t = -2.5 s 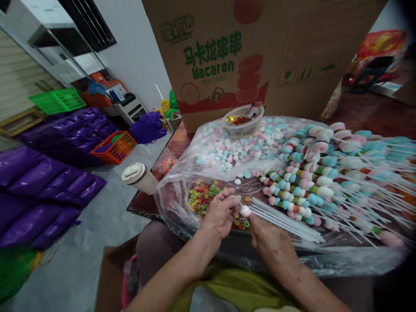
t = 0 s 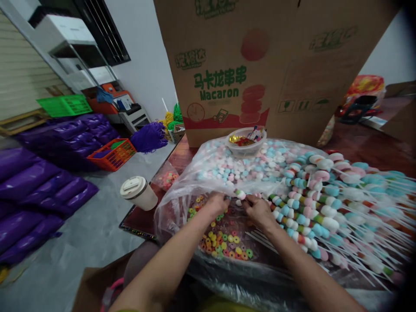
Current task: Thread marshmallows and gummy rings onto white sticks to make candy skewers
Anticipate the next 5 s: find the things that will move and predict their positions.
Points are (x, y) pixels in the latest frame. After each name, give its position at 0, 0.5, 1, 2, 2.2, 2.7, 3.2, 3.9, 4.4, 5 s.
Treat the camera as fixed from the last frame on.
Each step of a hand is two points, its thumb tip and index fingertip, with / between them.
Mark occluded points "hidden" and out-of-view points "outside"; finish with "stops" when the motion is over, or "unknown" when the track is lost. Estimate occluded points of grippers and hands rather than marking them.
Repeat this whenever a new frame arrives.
white stick candy skewer: (241, 196) (248, 214) (244, 221) (249, 242) (246, 240) (239, 230) (222, 241) (266, 233) (249, 247) (252, 246)
blue and white marshmallow: hidden (238, 216) (236, 228) (230, 228) (229, 227) (231, 221) (217, 232) (260, 223) (242, 239) (245, 237)
green gummy ring: (238, 193) (247, 208) (242, 215) (245, 239) (241, 237) (236, 226) (219, 237) (264, 230) (247, 245) (250, 244)
right hand: (243, 203)/(240, 204) (246, 222)/(240, 221) (242, 231)/(238, 225) (269, 260)/(257, 250) (265, 259)/(253, 253) (242, 238)/(236, 240) (232, 258)/(226, 264) (271, 242)/(268, 248) (261, 261)/(254, 264) (266, 265)/(260, 266)

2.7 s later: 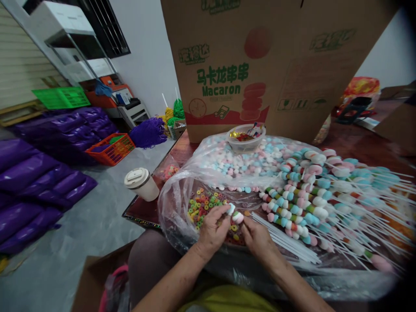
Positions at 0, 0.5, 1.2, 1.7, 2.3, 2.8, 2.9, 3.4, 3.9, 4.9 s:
white stick candy skewer: (238, 218) (222, 228) (263, 221) (247, 234) (249, 233) (250, 230) (252, 230) (273, 241) (261, 244) (263, 220)
blue and white marshmallow: (231, 210) (218, 220) (257, 213) (240, 227) (244, 225) (244, 222) (246, 222) (267, 233) (255, 236) (259, 213)
green gummy ring: (235, 215) (219, 224) (261, 219) (245, 232) (247, 231) (248, 228) (250, 228) (271, 239) (259, 242) (262, 219)
green gummy ring: hidden hidden hidden hidden hidden hidden hidden hidden (245, 224) (255, 206)
left hand: (230, 219)/(230, 207) (217, 205)/(219, 214) (236, 202)/(236, 199) (236, 223)/(239, 221) (239, 217)/(239, 216) (243, 215)/(241, 214) (245, 216)/(244, 215) (254, 236)/(254, 231) (245, 223)/(241, 225) (242, 189)/(241, 187)
right hand: (240, 225)/(235, 228) (231, 242)/(225, 248) (267, 229)/(264, 235) (258, 246)/(251, 249) (262, 248)/(256, 250) (261, 244)/(254, 246) (262, 244)/(255, 246) (277, 251)/(272, 257) (271, 259)/(262, 258) (266, 232)/(260, 229)

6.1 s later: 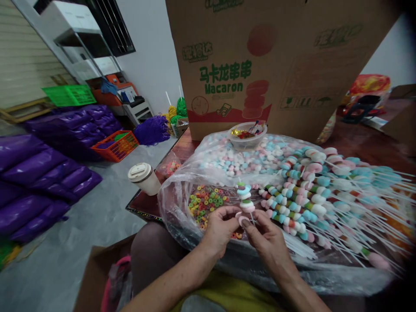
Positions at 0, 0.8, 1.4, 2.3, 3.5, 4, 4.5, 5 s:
white stick candy skewer: (246, 203) (252, 232) (249, 230) (246, 228) (236, 220) hidden hidden hidden
blue and white marshmallow: (244, 193) (244, 225) (242, 222) (242, 222) (234, 214) hidden hidden hidden
pink and white marshmallow: (242, 218) (229, 210) (230, 208) (235, 210) hidden hidden hidden hidden
green gummy ring: (246, 201) (250, 230) (248, 228) (245, 228) hidden hidden hidden hidden
clear plastic bag: (202, 174) (202, 174) (202, 174) (202, 174) (202, 174) (202, 174) (212, 156) (206, 154)
left hand: (246, 216)/(244, 211) (231, 211)/(229, 205) (230, 212)/(231, 203) (232, 218)/(240, 209) (232, 195)/(233, 207) (225, 202)/(225, 203) (216, 166)/(216, 166) (233, 190)/(235, 185)
right hand: (244, 221)/(241, 216) (263, 251)/(258, 255) (261, 251)/(254, 242) (254, 245)/(245, 239) (239, 238)/(232, 237) unknown

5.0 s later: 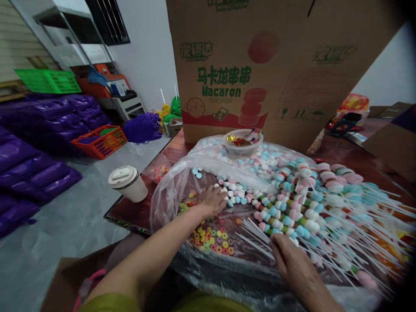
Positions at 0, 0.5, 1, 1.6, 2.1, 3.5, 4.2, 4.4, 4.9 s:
white stick candy skewer: hidden (262, 215) (250, 217) (233, 220) (231, 226) (218, 242) (251, 251) (244, 247) (255, 243)
blue and white marshmallow: hidden hidden (199, 215) (220, 220) (215, 229) (211, 232) (251, 251) (244, 247) (255, 243)
left hand: (226, 201)/(228, 194) (231, 211)/(234, 212) (200, 215)/(198, 211) (223, 225)/(222, 215) (221, 237)/(217, 221) (213, 240)/(216, 231) (228, 228)/(228, 228) (224, 228)/(222, 226) (229, 219)/(230, 216)
right hand: (269, 246)/(268, 252) (270, 233)/(263, 227) (222, 212)/(221, 213) (219, 217)/(221, 221) (221, 227)/(222, 231) (228, 251)/(219, 249) (256, 263)/(249, 268) (254, 261)/(247, 263) (264, 259)/(258, 257)

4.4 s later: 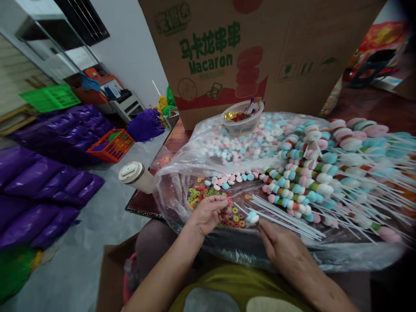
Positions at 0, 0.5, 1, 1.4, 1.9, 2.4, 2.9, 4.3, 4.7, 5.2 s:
white stick candy skewer: (252, 218) (264, 213) (256, 221) (251, 218) (258, 229) (249, 221) (234, 186) (239, 209) (237, 209) (233, 206)
blue and white marshmallow: (252, 218) (264, 213) (256, 221) (251, 218) (259, 230) (250, 222) (235, 187) (242, 211) (239, 211) (233, 207)
white marshmallow: hidden hidden hidden hidden hidden hidden hidden (219, 195) (222, 197) (227, 201)
yellow gummy ring: hidden hidden (235, 203) (245, 213) (253, 226) (245, 218) (231, 184) (234, 206) (233, 206) (230, 204)
left hand: (229, 203)/(228, 201) (235, 195)/(236, 192) (239, 207)/(236, 206) (245, 211)/(244, 211) (234, 214)/(235, 214) (230, 210)/(231, 209) (219, 189)/(220, 189) (223, 198)/(219, 189) (222, 203)/(224, 193) (227, 209)/(228, 197)
right hand: (262, 229)/(257, 231) (273, 226)/(267, 225) (268, 233)/(263, 238) (262, 230)/(256, 233) (267, 239)/(266, 248) (260, 233)/(257, 238) (238, 196)/(234, 198) (251, 224)/(246, 221) (249, 223)/(245, 222) (246, 219)/(239, 219)

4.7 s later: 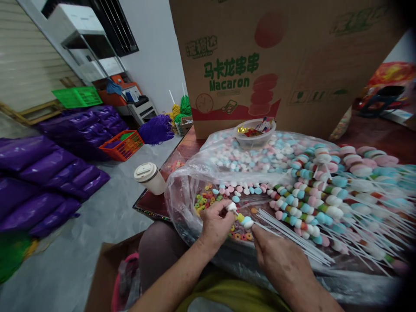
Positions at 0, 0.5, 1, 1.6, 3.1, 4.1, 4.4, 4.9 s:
white stick candy skewer: (246, 221) (241, 217) (247, 221) (276, 246) (269, 246) (278, 245) (269, 246) (268, 248)
blue and white marshmallow: (248, 223) (242, 218) (248, 222) (280, 249) (273, 250) (282, 248) (273, 250) (273, 252)
white marshmallow: (231, 207) (236, 211) (243, 214) (268, 240) (261, 240) (271, 237) (261, 238) (261, 240)
yellow gummy ring: (241, 218) (238, 215) (254, 228) (274, 245) (267, 245) (276, 243) (267, 244) (268, 247)
left hand: (231, 212)/(234, 203) (235, 220)/(237, 208) (246, 202)/(248, 210) (249, 232)/(252, 234) (251, 233)/(251, 228) (254, 236)/(254, 237) (256, 230)/(253, 232) (256, 232)/(253, 231)
right hand: (257, 236)/(252, 235) (253, 232)/(247, 231) (250, 231)/(244, 235) (288, 259)/(283, 264) (284, 266)/(280, 270) (293, 264)/(285, 265) (283, 264)/(275, 265) (284, 267)/(277, 269)

